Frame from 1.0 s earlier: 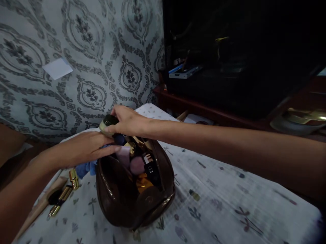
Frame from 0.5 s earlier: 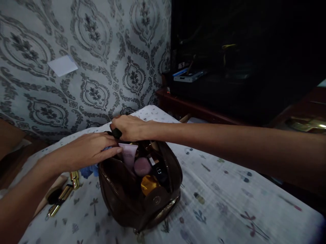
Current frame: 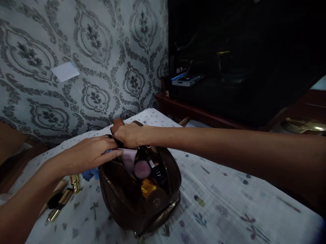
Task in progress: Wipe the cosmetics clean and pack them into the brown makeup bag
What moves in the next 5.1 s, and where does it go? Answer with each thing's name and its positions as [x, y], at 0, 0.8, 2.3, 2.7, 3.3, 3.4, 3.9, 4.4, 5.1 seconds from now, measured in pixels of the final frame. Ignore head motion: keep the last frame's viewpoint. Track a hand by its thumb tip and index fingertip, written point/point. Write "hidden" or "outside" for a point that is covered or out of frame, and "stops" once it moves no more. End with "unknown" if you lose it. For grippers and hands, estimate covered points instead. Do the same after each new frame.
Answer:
blue cleaning cloth: [90, 174] [85, 169] [8, 232] [5, 230] outside outside outside outside outside
black bottle with silver cap: hidden hidden hidden outside outside [34, 227] [81, 226] [80, 227] [80, 242]
left hand: [123, 152]/[122, 154] [89, 145]/[92, 150] [8, 209]/[7, 209] [0, 220]/outside outside outside/[27, 228] outside/[73, 227] outside/[69, 229] outside/[82, 220]
right hand: [122, 143]/[117, 141] [124, 139]/[119, 138] [99, 148]/[101, 145] outside outside outside [70, 233]/[78, 234] outside/[82, 231] [71, 236]/[87, 229]

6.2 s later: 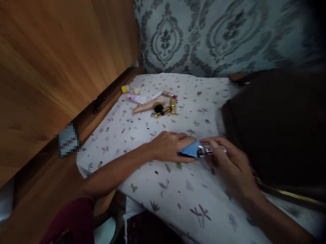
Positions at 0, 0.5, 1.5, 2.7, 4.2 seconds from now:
blue cleaning cloth: [191, 150] [188, 145] [173, 131] [179, 133] [187, 145]
black bottle with silver cap: [200, 151] [200, 146] [193, 141] [196, 143] [199, 148]
left hand: [195, 161]/[194, 142] [199, 157]/[185, 137] [186, 132]/[176, 139] [187, 132]/[182, 138] [196, 154]/[199, 139]

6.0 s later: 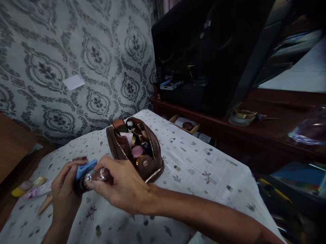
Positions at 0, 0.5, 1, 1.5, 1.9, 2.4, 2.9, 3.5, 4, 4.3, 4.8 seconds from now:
blue cleaning cloth: [85, 169] [113, 155] [111, 160] [111, 161] [112, 159] [112, 159] [110, 161] [98, 183] [82, 190] [84, 192] [83, 195]
black bottle with silver cap: [91, 180] [128, 111] [116, 123] [116, 129] [119, 132] stops
beige and black makeup tube with gold cap: [75, 183] [75, 183] [75, 183] [75, 183] [75, 183] [75, 183] [75, 183] [75, 183] [67, 183] [72, 181] [81, 182]
left hand: [82, 161]/[87, 162] [117, 144]/[121, 143] [112, 149]/[117, 144] [112, 149]/[118, 143] [113, 148]/[118, 143] [113, 147]/[118, 142] [112, 150]/[113, 141] [94, 178]/[97, 172] [74, 186]/[61, 179] [74, 190]/[69, 179] [72, 195]/[79, 181]
right hand: [86, 185]/[94, 177] [128, 108]/[130, 107] [114, 122]/[115, 121] [116, 128]/[117, 128] [117, 130]/[120, 131] [120, 133]/[119, 132] [123, 120]/[125, 125] [120, 189]/[121, 196] [94, 222]/[93, 228] [94, 212]/[91, 219] [98, 206]/[95, 209]

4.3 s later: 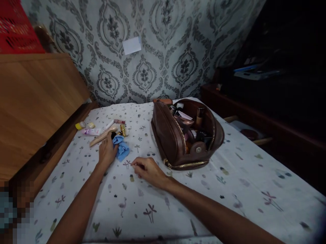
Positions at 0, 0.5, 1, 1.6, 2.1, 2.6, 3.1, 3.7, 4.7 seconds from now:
blue cleaning cloth: [121, 148] [122, 150] [134, 155] [138, 163] [134, 160] [140, 164] [136, 159] [134, 151] [129, 155]
beige and black makeup tube with gold cap: [114, 136] [122, 140] [132, 144] [137, 151] [141, 157] [146, 151] [145, 153] [145, 151] [139, 157]
left hand: [115, 143]/[112, 133] [115, 146]/[121, 139] [127, 154]/[136, 149] [138, 158]/[143, 157] [131, 151]/[132, 144] [140, 156]/[138, 147] [135, 146]/[133, 156] [130, 141]/[132, 142] [130, 142]/[128, 151]
right hand: [133, 166]/[130, 169] [137, 163]/[134, 164] [143, 158]/[136, 147] [143, 164]/[136, 149] [143, 161]/[140, 155] [145, 151]/[145, 150] [144, 149]/[144, 153] [143, 151]/[144, 149] [140, 159]/[139, 156]

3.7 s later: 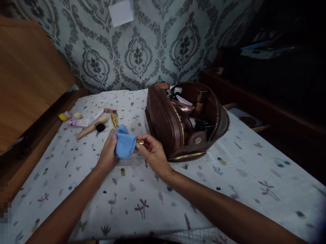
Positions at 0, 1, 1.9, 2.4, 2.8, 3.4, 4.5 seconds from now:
blue cleaning cloth: [125, 143] [119, 148] [125, 153] [124, 155] [125, 154] [125, 155] [122, 150]
beige and black makeup tube with gold cap: [137, 142] [130, 150] [131, 147] [129, 151] [131, 151] [131, 154] [128, 148]
left hand: [119, 132]/[123, 133] [119, 133]/[117, 143] [129, 156]/[131, 148] [130, 159]/[128, 155] [131, 156]/[129, 151] [129, 157]/[127, 154] [126, 155]/[124, 150]
right hand: [134, 143]/[136, 140] [131, 152]/[129, 149] [130, 150]/[130, 146] [129, 153]/[131, 150] [128, 153]/[133, 152] [130, 154]/[130, 154] [128, 153]/[130, 140]

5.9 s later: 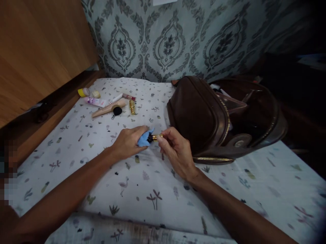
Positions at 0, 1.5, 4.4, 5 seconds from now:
blue cleaning cloth: [145, 139] [217, 146] [135, 121] [138, 105]
beige and black makeup tube with gold cap: [152, 138] outside hidden hidden
left hand: [147, 142]/[147, 137] [226, 132]/[225, 132] [132, 121]/[136, 115] [137, 108]/[138, 102]

